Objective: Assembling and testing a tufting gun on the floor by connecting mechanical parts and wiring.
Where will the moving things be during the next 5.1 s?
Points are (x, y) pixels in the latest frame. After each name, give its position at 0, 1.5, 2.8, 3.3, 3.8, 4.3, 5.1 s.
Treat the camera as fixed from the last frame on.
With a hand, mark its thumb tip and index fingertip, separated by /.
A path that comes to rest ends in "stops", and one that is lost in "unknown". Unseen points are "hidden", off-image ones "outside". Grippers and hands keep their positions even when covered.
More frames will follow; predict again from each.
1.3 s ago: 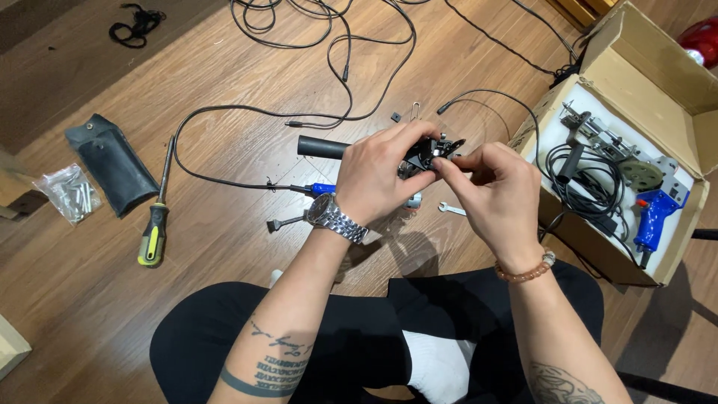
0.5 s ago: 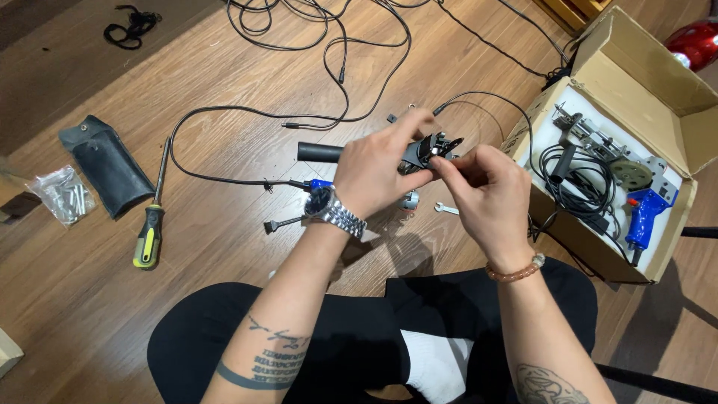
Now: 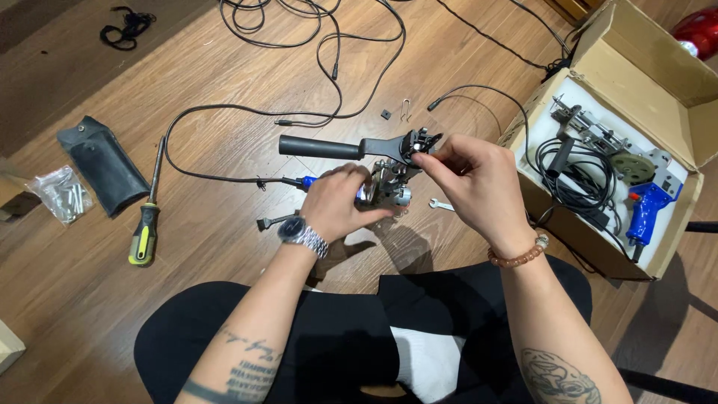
tufting gun with blue grip and black side handle: (387, 171) (389, 170) (390, 159) (390, 152) (405, 153) stops
U-shaped metal wire foot: (405, 110) (405, 110) hidden (407, 104) (406, 109) (401, 48) (433, 94)
left hand: (392, 215)/(367, 185) (402, 198)/(385, 169) (399, 211)/(390, 142) (373, 166)/(373, 139) (367, 172)/(371, 155) (354, 90)/(368, 90) (408, 119)/(414, 96)
right hand: (416, 158)/(427, 164) (436, 159)/(427, 154) (388, 116)/(388, 113) (415, 100)/(417, 97) (405, 116)/(408, 112) (406, 74)/(405, 67) (427, 114)/(419, 87)

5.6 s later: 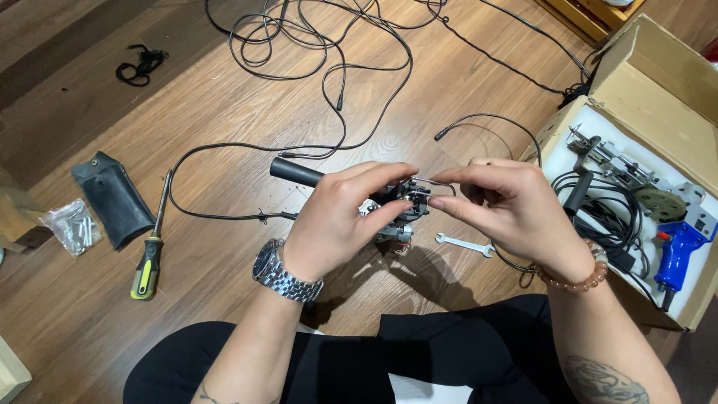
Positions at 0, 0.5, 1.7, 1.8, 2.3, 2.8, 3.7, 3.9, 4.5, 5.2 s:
U-shaped metal wire foot: (435, 186) (428, 192) (418, 196) (418, 197) (412, 196) (413, 195) (415, 194) (416, 193) (431, 192) (431, 191)
small black square clamp plate: hidden hidden (452, 166) (450, 168) (439, 179) (418, 193) (381, 186) (383, 185) (396, 188) (395, 189)
left hand: (410, 204)/(415, 170) (396, 203)/(403, 176) (390, 206)/(394, 181) (390, 206)/(394, 180) (390, 206)/(388, 172) (406, 205)/(416, 183) (377, 196)/(373, 189) (377, 194)/(371, 191) (392, 198)/(395, 177) (388, 198)/(395, 180)
right hand: (434, 206)/(432, 186) (427, 213)/(426, 186) (451, 179)/(441, 156) (449, 180)/(437, 160) (436, 194)/(428, 173) (419, 207)/(421, 188) (403, 217)/(402, 183) (400, 211)/(404, 187) (402, 204)/(395, 181) (401, 206)/(393, 181)

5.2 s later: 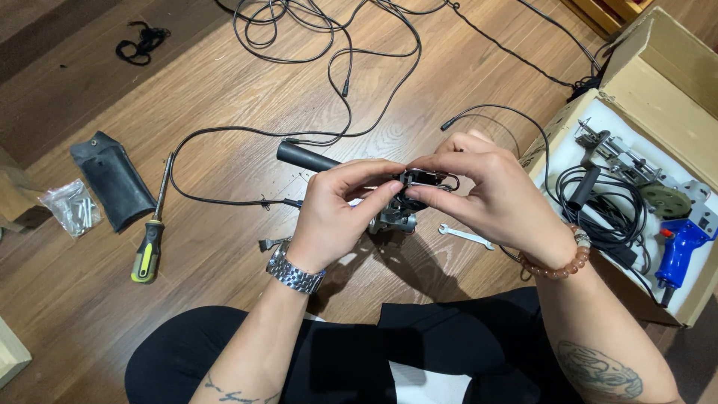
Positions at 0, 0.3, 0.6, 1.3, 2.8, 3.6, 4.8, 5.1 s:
left hand: (398, 186)/(404, 167) (397, 189)/(404, 174) (397, 188)/(403, 173) (393, 181)/(399, 166) (396, 181)/(388, 157) (399, 183)/(390, 151) (393, 177)/(386, 152) (394, 182)/(384, 148)

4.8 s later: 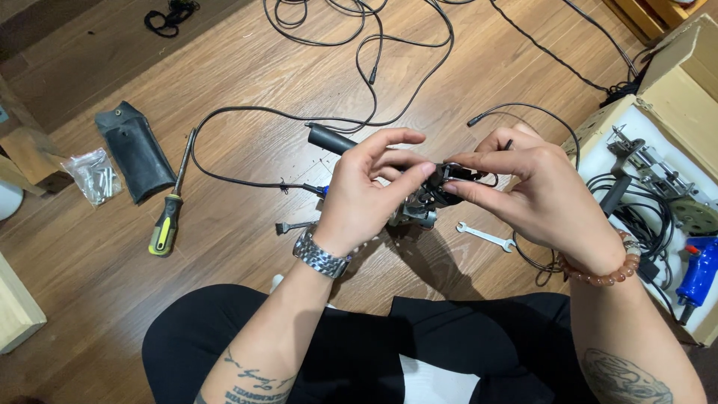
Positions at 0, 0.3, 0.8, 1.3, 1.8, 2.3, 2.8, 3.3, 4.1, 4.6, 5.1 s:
left hand: (430, 168)/(423, 142) (431, 174)/(423, 138) (435, 172)/(429, 140) (436, 175)/(426, 137) (432, 175)/(428, 139) (435, 171)/(426, 137) (435, 172)/(431, 143) (437, 167)/(444, 162) (435, 187)/(442, 165) stops

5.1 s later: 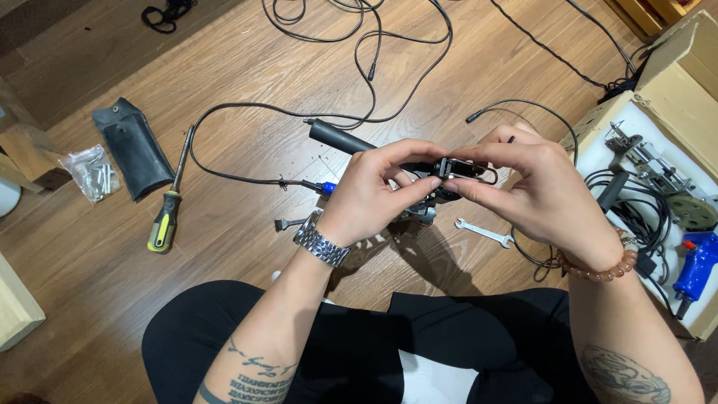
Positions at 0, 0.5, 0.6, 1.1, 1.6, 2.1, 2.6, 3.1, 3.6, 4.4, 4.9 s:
left hand: (436, 181)/(444, 159) (437, 181)/(441, 156) (434, 182)/(440, 159) (433, 181)/(437, 160) (426, 175)/(436, 162) (432, 167)/(436, 165) stops

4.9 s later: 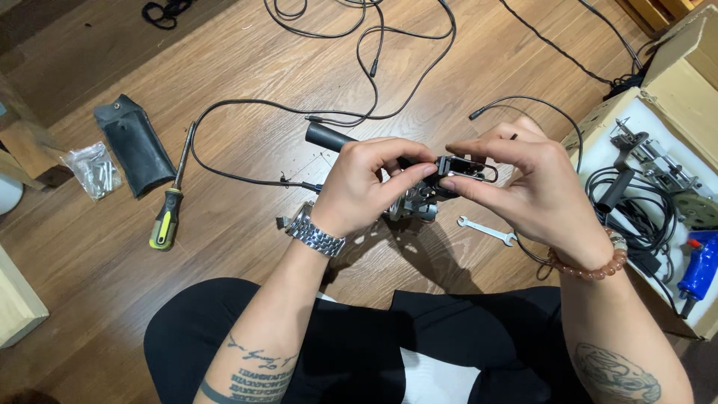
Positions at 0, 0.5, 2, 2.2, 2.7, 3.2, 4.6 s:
tufting gun with blue grip and black side handle: (416, 200) (417, 199) (416, 202) (411, 195) (411, 168) (413, 174) (362, 217)
U-shaped metal wire foot: (481, 172) (482, 171) (478, 173) (478, 173) (441, 76) (435, 13) (299, 95)
small black square clamp plate: (442, 165) (443, 164) (441, 166) (441, 166) (411, 78) (402, 32) hidden
left hand: (433, 170)/(432, 164) (433, 168)/(434, 161) (434, 170)/(431, 162) (391, 195)/(398, 140) (356, 133)/(345, 123) (340, 114)/(331, 117) (295, 137)/(273, 152)
right hand: (446, 187)/(448, 152) (451, 181)/(450, 158) (445, 199)/(450, 150) (456, 209)/(472, 143) (430, 222)/(431, 196) (449, 245)/(439, 228) (422, 311)/(440, 282)

